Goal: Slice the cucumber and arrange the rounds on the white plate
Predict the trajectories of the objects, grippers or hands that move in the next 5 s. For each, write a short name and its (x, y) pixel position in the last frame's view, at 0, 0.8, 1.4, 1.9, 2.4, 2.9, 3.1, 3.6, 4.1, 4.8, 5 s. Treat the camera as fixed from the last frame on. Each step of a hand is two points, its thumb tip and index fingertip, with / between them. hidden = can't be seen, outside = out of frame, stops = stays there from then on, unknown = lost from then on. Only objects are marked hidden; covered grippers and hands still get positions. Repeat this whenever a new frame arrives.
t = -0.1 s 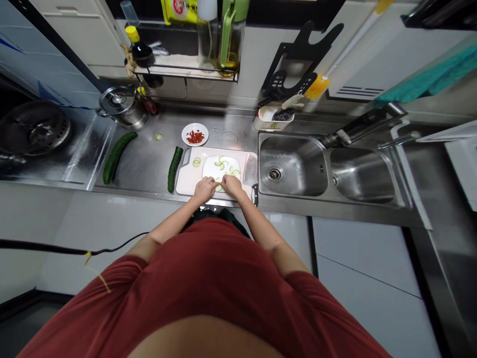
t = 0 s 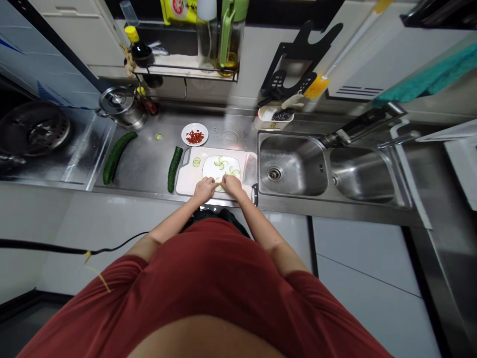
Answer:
left hand: (215, 187)/(220, 185) (215, 187)/(220, 186) (215, 187)/(219, 187) (215, 187)/(219, 187) (215, 187)/(219, 186) (215, 188)/(220, 186) (215, 188)/(220, 186) (214, 189)/(217, 189) (212, 185)/(217, 185) (193, 172)/(194, 167) (191, 166)/(190, 163)

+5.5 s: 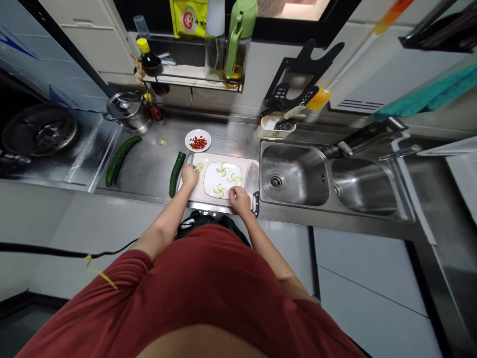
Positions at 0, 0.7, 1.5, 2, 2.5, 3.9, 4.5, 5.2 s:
thin cucumber slice: (199, 167) (204, 164) (218, 166) (216, 167) (216, 166) (214, 173) stops
left hand: (196, 170)/(195, 168) (205, 164)/(202, 162) (219, 166)/(216, 162) (217, 161)/(215, 162) (216, 165)/(214, 155) (212, 173)/(215, 171) stops
right hand: (231, 191)/(229, 192) (230, 185)/(228, 186) (221, 163)/(220, 166) (220, 165)/(219, 167) (220, 166)/(218, 168) (216, 175)/(215, 178) (215, 175)/(215, 175) (214, 180)/(214, 178)

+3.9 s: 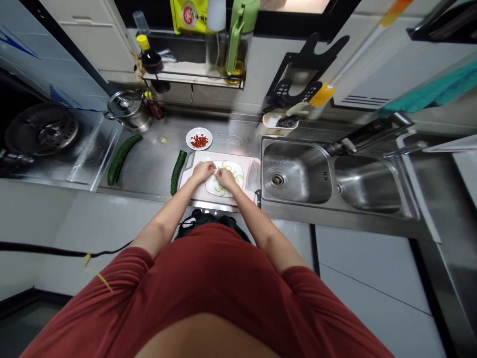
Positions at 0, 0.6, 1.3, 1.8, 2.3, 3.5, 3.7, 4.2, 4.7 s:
left hand: (213, 171)/(216, 169) (212, 171)/(215, 169) (213, 172)/(214, 171) (214, 173)/(214, 171) (213, 173)/(214, 171) (214, 172)/(214, 171) (213, 173)/(214, 170) (194, 169)/(194, 166) (200, 166)/(198, 164)
right hand: (217, 173)/(217, 176) (216, 174)/(216, 173) (216, 178)/(215, 177) (215, 178)/(215, 176) (216, 179)/(215, 177) (216, 177)/(214, 175) (217, 177)/(215, 175) (223, 184)/(221, 183) (233, 184)/(230, 183)

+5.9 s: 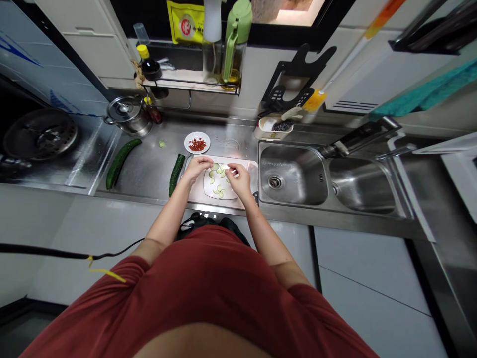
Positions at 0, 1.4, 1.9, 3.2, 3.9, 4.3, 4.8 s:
thin cucumber slice: (215, 165) (220, 167) (220, 167) (217, 165) (212, 171) (211, 176) (211, 177)
left hand: (213, 165)/(212, 163) (217, 160)/(222, 170) (220, 164)/(223, 164) (214, 164)/(208, 161) (208, 172)/(206, 171) (206, 177)/(205, 175) (205, 177)/(205, 176)
right hand: (227, 170)/(227, 166) (225, 165)/(224, 167) (223, 166)/(223, 169) (222, 165)/(225, 169) (219, 170)/(219, 170) (218, 174)/(216, 175) (218, 175)/(216, 176)

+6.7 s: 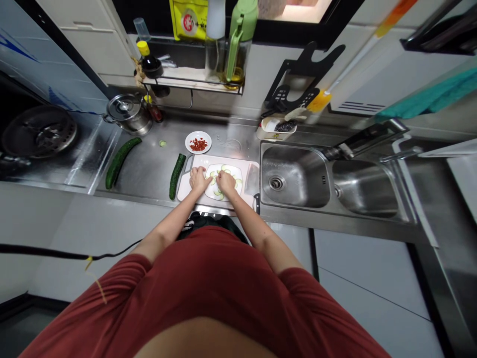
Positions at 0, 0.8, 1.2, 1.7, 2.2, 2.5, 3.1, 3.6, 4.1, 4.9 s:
left hand: (211, 178)/(205, 171) (212, 178)/(204, 171) (211, 177)/(204, 170) (207, 183)/(214, 180) (208, 184)/(214, 181) (208, 183)/(215, 179) (209, 182)/(215, 181) (209, 180)/(214, 179) (194, 156)/(194, 153) (194, 146)/(194, 145)
right hand: (218, 177)/(219, 176) (219, 177)/(219, 176) (220, 177)/(220, 177) (222, 182)/(220, 180) (220, 182)/(219, 181) (221, 182)/(219, 180) (219, 181)/(218, 180) (219, 180)/(218, 178) (231, 184)/(229, 181) (237, 187)/(234, 185)

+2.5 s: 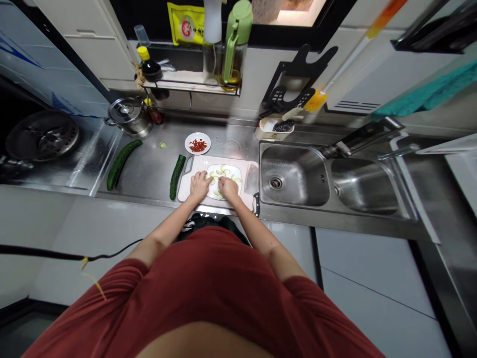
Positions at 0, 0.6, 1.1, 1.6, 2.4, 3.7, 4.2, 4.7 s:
small red chili piece: hidden hidden hidden hidden hidden (205, 145) (220, 155) (221, 157)
left hand: (208, 183)/(215, 179) (209, 182)/(215, 181) (209, 180)/(214, 179) (194, 157)/(194, 154) (194, 147)/(194, 147) (206, 142)/(206, 144) (221, 153)/(219, 154) (222, 157)/(220, 157)
right hand: (220, 182)/(219, 181) (219, 181)/(217, 181) (219, 180)/(218, 178) (230, 184)/(228, 181) (236, 186)/(234, 184) (230, 176)/(228, 175) (224, 154)/(223, 156) (223, 156)/(223, 158)

